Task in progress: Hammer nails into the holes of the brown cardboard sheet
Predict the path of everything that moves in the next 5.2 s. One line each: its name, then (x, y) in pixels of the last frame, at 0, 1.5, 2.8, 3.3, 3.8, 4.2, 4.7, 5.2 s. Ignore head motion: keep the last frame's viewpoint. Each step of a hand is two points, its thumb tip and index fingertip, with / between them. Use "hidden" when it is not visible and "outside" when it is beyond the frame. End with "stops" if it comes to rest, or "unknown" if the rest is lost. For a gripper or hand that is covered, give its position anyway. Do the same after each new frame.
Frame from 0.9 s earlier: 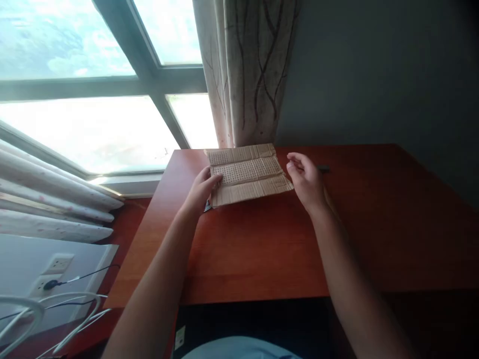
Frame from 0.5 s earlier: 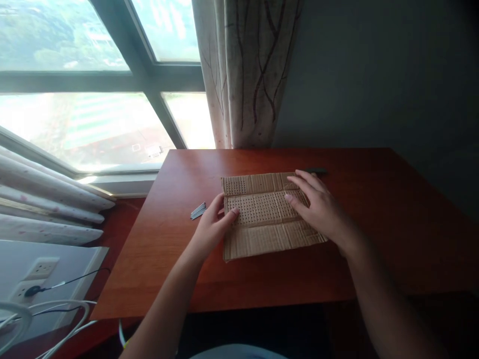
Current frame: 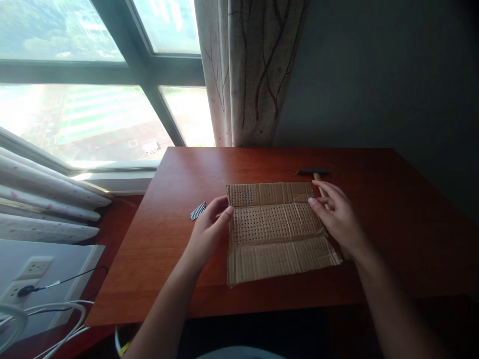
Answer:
brown perforated cardboard sheet: (278, 227) (269, 227) stops
left hand: (235, 208)/(236, 202) (234, 207)/(236, 208) (228, 206)/(234, 209) (197, 219)/(197, 218) (199, 217)/(198, 217) (200, 216)/(199, 219) (203, 219)/(204, 221) (233, 192)/(231, 188)
right hand: (311, 200)/(311, 183) (297, 205)/(275, 196) (263, 219)/(249, 204) stops

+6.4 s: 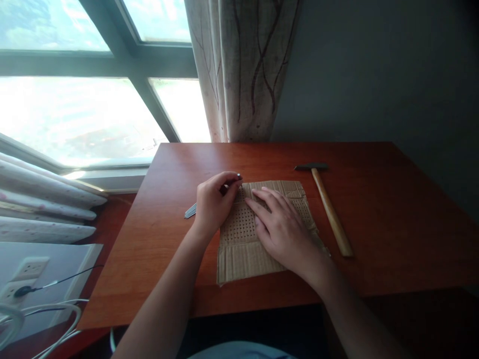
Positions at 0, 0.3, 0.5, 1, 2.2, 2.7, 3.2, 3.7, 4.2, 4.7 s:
small metal nail: (239, 178) (225, 176) (215, 176) (221, 177) (239, 180) (240, 179) (240, 180) (245, 179) stops
left hand: (239, 183)/(241, 181) (227, 180)/(226, 178) (219, 181)/(217, 179) (223, 182)/(222, 181) (238, 182)/(239, 180) (240, 182)/(240, 180) (240, 183)/(241, 179) (241, 181)/(244, 180) (241, 183)/(244, 183) (241, 184)/(243, 184)
right hand: (260, 217)/(245, 201) (259, 217)/(246, 201) (259, 218)/(245, 200) (259, 217)/(246, 200) (260, 217)/(247, 200) (259, 217)/(246, 200) (259, 217)/(246, 201) (260, 217)/(246, 200) (259, 217)/(245, 200) (316, 191)/(319, 179)

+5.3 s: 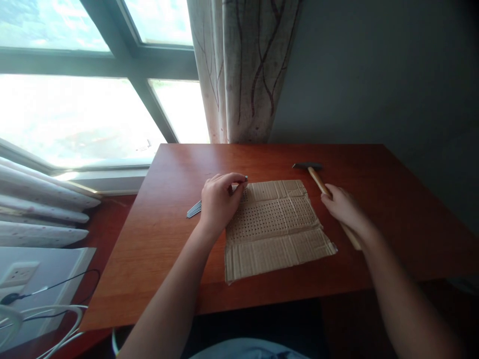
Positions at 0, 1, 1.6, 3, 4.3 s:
wooden-handled hammer: (326, 194) (292, 179) (289, 187) (286, 192) (283, 192)
left hand: (243, 184)/(244, 183) (243, 182)/(245, 183) (243, 183)/(246, 183) (242, 186)/(244, 186) (246, 198)/(246, 182)
right hand: (322, 194)/(319, 194) (302, 196)/(302, 206) (298, 202)/(291, 202) (297, 207)/(291, 208) (295, 208)/(290, 209)

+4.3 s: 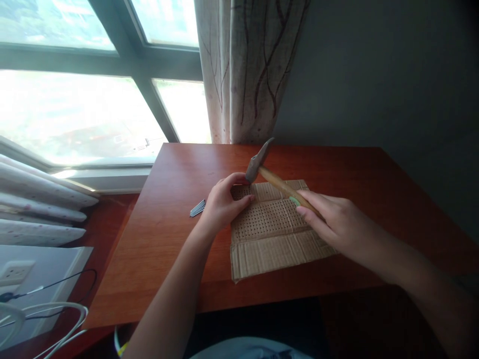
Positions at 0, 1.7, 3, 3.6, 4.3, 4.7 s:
brown perforated cardboard sheet: (278, 225) (278, 225) (281, 224) (280, 224) (288, 224) (305, 227)
wooden-handled hammer: (288, 191) hidden (382, 172) (325, 195) (338, 191) hidden
left hand: (250, 198)/(250, 181) (252, 196)/(249, 177) (231, 181)/(229, 185) (237, 186)/(233, 185) (239, 179)/(237, 178) (251, 184)/(249, 183)

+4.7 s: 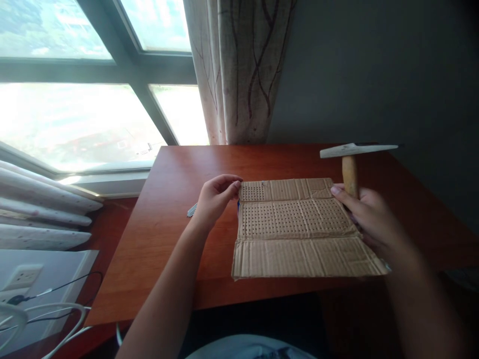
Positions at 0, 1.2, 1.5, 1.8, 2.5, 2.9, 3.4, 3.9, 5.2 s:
brown perforated cardboard sheet: (296, 224) (283, 226) (276, 215) stops
wooden-handled hammer: hidden (326, 194) (330, 187) (363, 167) (384, 176) (386, 176) stops
small metal nail: hidden hidden hidden hidden hidden hidden hidden (199, 206) (240, 175)
left hand: (243, 183)/(242, 182) (253, 194)/(249, 188) (244, 189)/(240, 182) (241, 188)/(237, 181) (233, 178)/(229, 171) (200, 194)/(199, 195) (198, 211)/(198, 213) (201, 206)/(198, 207) (241, 177)/(240, 176)

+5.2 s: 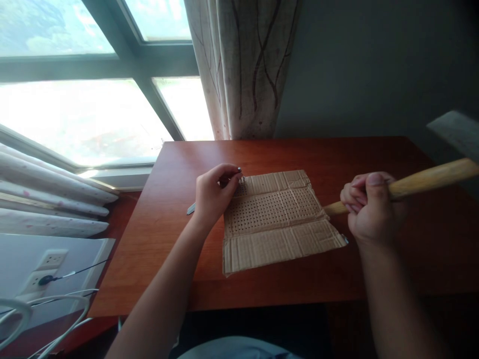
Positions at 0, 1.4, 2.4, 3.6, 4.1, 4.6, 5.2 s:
wooden-handled hammer: (415, 183) (342, 173) (277, 168) (275, 174) (280, 170) (273, 176) (273, 176)
left hand: (240, 176)/(239, 174) (239, 180)/(240, 177) (239, 179)/(241, 177) (239, 181)/(240, 179) (247, 188)/(243, 180) stops
right hand: (369, 174)/(359, 191) (323, 180)/(330, 185) (272, 175)/(275, 179) (271, 180)/(272, 184) (274, 176)/(274, 180) (270, 184)/(268, 186) (270, 184)/(269, 187)

